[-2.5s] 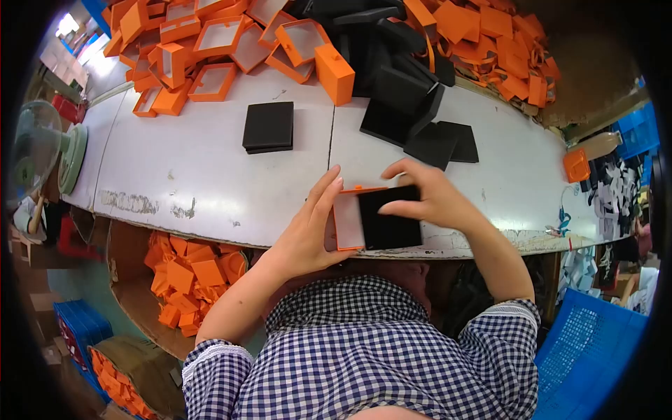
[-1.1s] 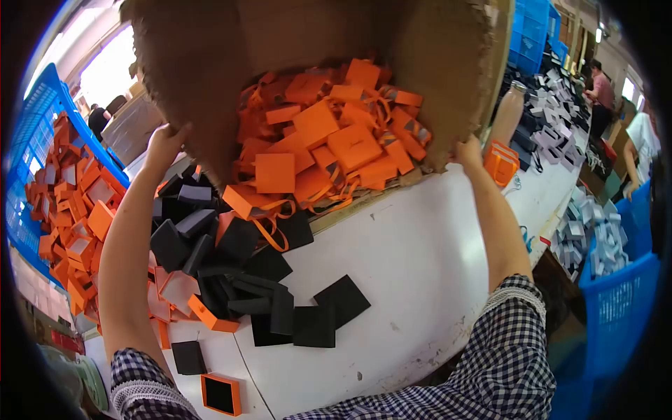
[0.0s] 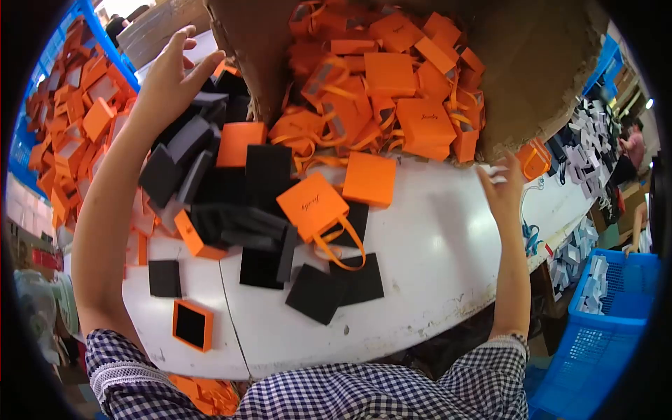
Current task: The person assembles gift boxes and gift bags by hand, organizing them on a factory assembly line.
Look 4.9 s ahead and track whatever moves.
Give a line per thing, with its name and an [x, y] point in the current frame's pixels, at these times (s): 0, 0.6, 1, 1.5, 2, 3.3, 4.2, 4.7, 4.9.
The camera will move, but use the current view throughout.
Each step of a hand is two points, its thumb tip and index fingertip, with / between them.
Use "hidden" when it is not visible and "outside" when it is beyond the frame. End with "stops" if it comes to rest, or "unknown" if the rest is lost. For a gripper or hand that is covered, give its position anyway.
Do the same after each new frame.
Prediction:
orange box tray: [192, 324] [196, 323] [196, 341] [201, 352] [206, 353] [236, 385] hidden hidden hidden
black foam insert: [190, 324] [196, 323] [195, 342] [200, 353] [206, 354] [230, 387] hidden hidden hidden
orange box sleeve with ribbon handles: hidden [259, 336] [233, 353] [239, 350] [256, 333] [249, 380] hidden hidden hidden
orange box tray: [134, 251] [134, 251] [134, 251] [134, 251] [134, 251] [134, 251] [189, 322] [241, 367] [257, 365]
left hand: [214, 55]/[195, 28] [221, 347]/[183, 320] [202, 365]/[174, 345] [207, 375]/[181, 349] [214, 375]/[187, 358] [256, 410]/[204, 364] [144, 243]/[130, 227] [252, 379]/[206, 345] [271, 379]/[232, 348]
right hand: [480, 166]/[500, 150] [287, 342]/[275, 334] [236, 356]/[214, 342] [219, 330]/[213, 330] [282, 351]/[272, 334] [273, 401]/[255, 380] [291, 277]/[297, 267] [248, 332]/[254, 322] [244, 350]/[252, 336]

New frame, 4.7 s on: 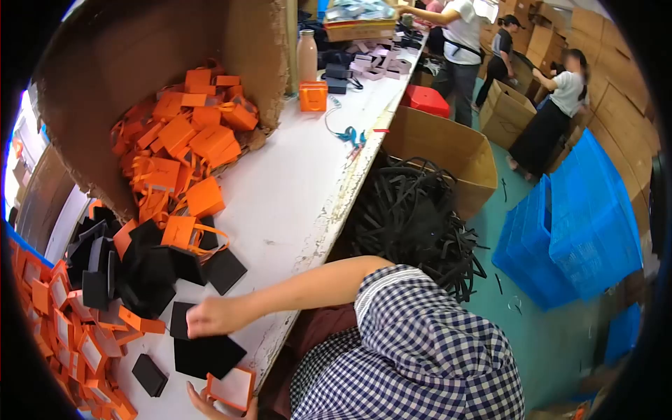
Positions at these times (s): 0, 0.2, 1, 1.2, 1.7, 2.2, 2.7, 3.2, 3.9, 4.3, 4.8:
orange box tray: [231, 387] [234, 372] [221, 368] [220, 371] [224, 377] [225, 393] [224, 394] [223, 406] outside hidden hidden
black foam insert: [218, 355] [231, 370] [227, 368] [226, 370] [232, 377] [233, 390] [230, 390] [234, 401] hidden hidden hidden
orange box sleeve with ribbon handles: [205, 197] [205, 197] [205, 197] [205, 197] [229, 195] [249, 320] [236, 334] [252, 342] [237, 419] hidden hidden
black foam insert: [191, 357] [191, 357] [191, 357] [191, 357] [191, 357] [191, 357] [191, 357] [191, 357] [191, 357] [191, 357] [171, 330]
left hand: [253, 396]/[191, 383] [257, 379]/[202, 366] [251, 384]/[236, 367] [250, 383]/[233, 367] [252, 390]/[217, 373] [255, 401]/[214, 387] [253, 399]/[210, 387] [273, 419]/[189, 398] outside/[204, 408] [152, 413]/[122, 418] [134, 412]/[122, 405]
right hand: [192, 336]/[198, 333] [216, 368]/[214, 354] [239, 286]/[226, 262] [224, 214]/[211, 185] [236, 181]/[232, 193] [246, 311]/[229, 297] [221, 325]/[218, 316] [283, 345]/[260, 320] [276, 409]/[230, 396] [194, 310]/[174, 309] [210, 304]/[184, 301]

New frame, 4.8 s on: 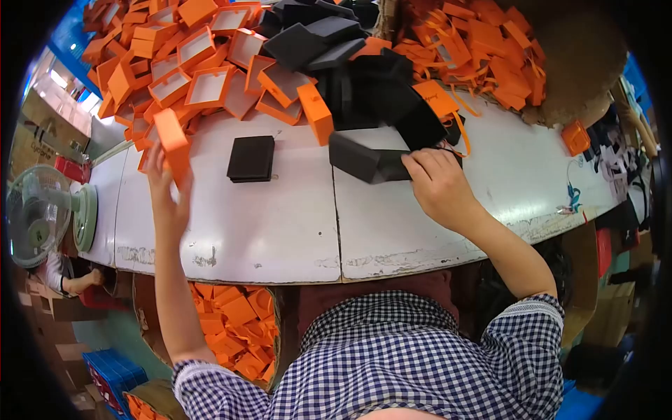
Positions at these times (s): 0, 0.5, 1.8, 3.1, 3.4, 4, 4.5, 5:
orange box tray: [173, 145] [325, 246] [333, 243] [355, 232] stops
black foam insert: [354, 157] [329, 151] [323, 240] [341, 227] stops
orange box sleeve with ribbon handles: [436, 100] [436, 100] [436, 100] [477, 230] stops
black foam insert: [393, 165] [351, 175] [396, 203] stops
left hand: [188, 173]/[184, 156] [318, 273]/[312, 245] [321, 268]/[321, 227] [358, 255]/[377, 229] [358, 253]/[374, 233] stops
right hand: [415, 182]/[405, 154] [349, 191]/[346, 147] [425, 170]/[439, 124] [480, 232]/[487, 227] [452, 253]/[468, 216] [447, 250]/[473, 219] [452, 246]/[474, 219] [456, 244]/[475, 221]

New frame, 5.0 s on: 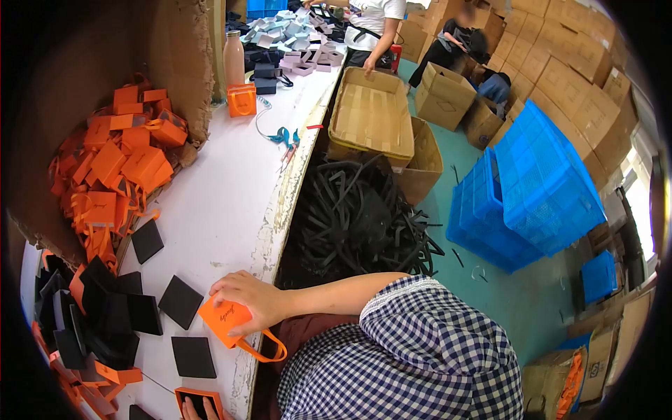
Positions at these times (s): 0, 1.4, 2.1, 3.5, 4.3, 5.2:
orange box tray: [200, 404] [197, 410] outside stops
black foam insert: [198, 405] [197, 410] outside stops
orange box sleeve with ribbon handles: [226, 317] [224, 332] [210, 384] [207, 376] [215, 372] [206, 355]
left hand: [220, 409]/[204, 397] [223, 413]/[202, 402] outside/[211, 418] outside outside outside
right hand: [235, 334]/[222, 306] [255, 350]/[209, 317] [231, 386]/[188, 384] [250, 374]/[172, 368] [193, 374]/[187, 372] [233, 355]/[205, 343]

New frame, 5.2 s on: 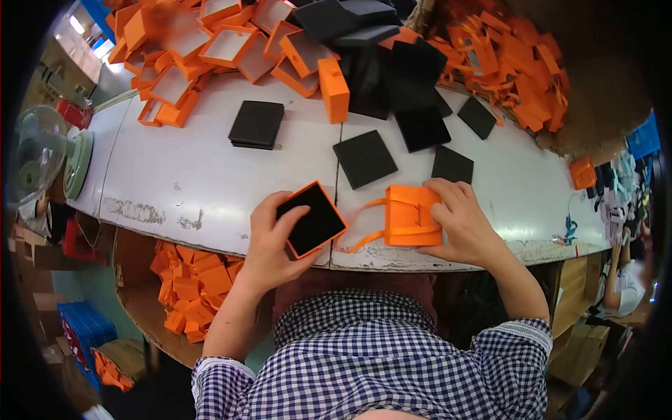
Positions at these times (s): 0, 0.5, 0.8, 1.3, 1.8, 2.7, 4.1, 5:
orange box tray: [311, 219] [341, 257] [331, 271] hidden hidden hidden hidden hidden
black foam insert: [311, 219] [341, 258] hidden hidden hidden hidden hidden hidden
orange box sleeve with ribbon handles: [413, 215] [404, 247] [339, 269] hidden hidden hidden hidden hidden
orange box tray: hidden hidden hidden hidden [274, 207] [371, 234] [316, 220] [293, 212]
black foam insert: [365, 159] [365, 159] [365, 159] [367, 183] [400, 191] [370, 234] [316, 220] [293, 213]
left hand: [313, 250]/[304, 211] [337, 292]/[344, 226] [345, 323]/[308, 218] [194, 118]/[163, 92] [253, 231]/[239, 187] [358, 267]/[383, 244] [305, 274]/[310, 204] [310, 241]/[292, 225]
right hand: [424, 248]/[441, 220] [420, 283]/[440, 245] [356, 310]/[346, 258] [365, 236]/[363, 180] [415, 184]/[422, 174] [407, 240]/[430, 191] [389, 214]/[392, 179] [413, 237]/[422, 221]

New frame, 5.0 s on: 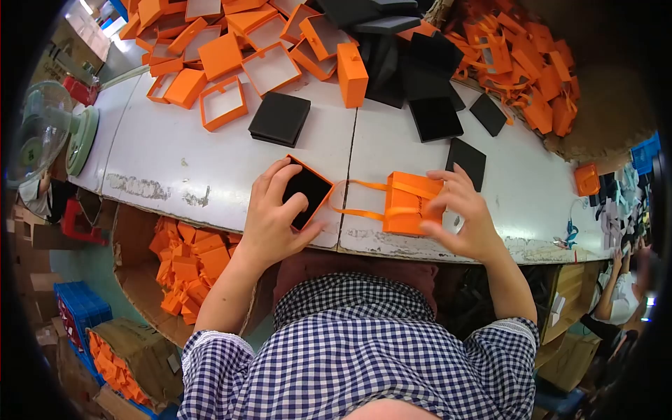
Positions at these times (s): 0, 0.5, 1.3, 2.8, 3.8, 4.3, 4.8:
orange box tray: [304, 192] [308, 220] [329, 234] hidden hidden hidden hidden
black foam insert: [304, 193] [307, 221] [326, 234] hidden hidden hidden hidden
orange box sleeve with ribbon handles: [413, 204] [409, 214] [386, 229] hidden hidden hidden hidden
orange box tray: [224, 103] [224, 103] [224, 103] [391, 224] [357, 201] [338, 210] [335, 207]
black foam insert: [466, 163] [466, 163] [466, 163] [395, 224] [355, 202] [336, 210] [334, 208]
orange box sleeve with ribbon handles: hidden hidden hidden hidden [504, 143] [444, 200] [452, 195]
left hand: [320, 222]/[303, 205] [321, 264]/[303, 203] [346, 281]/[330, 180] [371, 255]/[386, 198] [349, 245]/[367, 198] [329, 239]/[324, 188] [331, 242]/[322, 183]
right hand: [424, 223]/[433, 208] [419, 249]/[441, 218] [395, 271]/[421, 238] [403, 206]/[410, 202] [505, 170]/[521, 140] [424, 178]/[427, 163] [455, 227]/[474, 206]

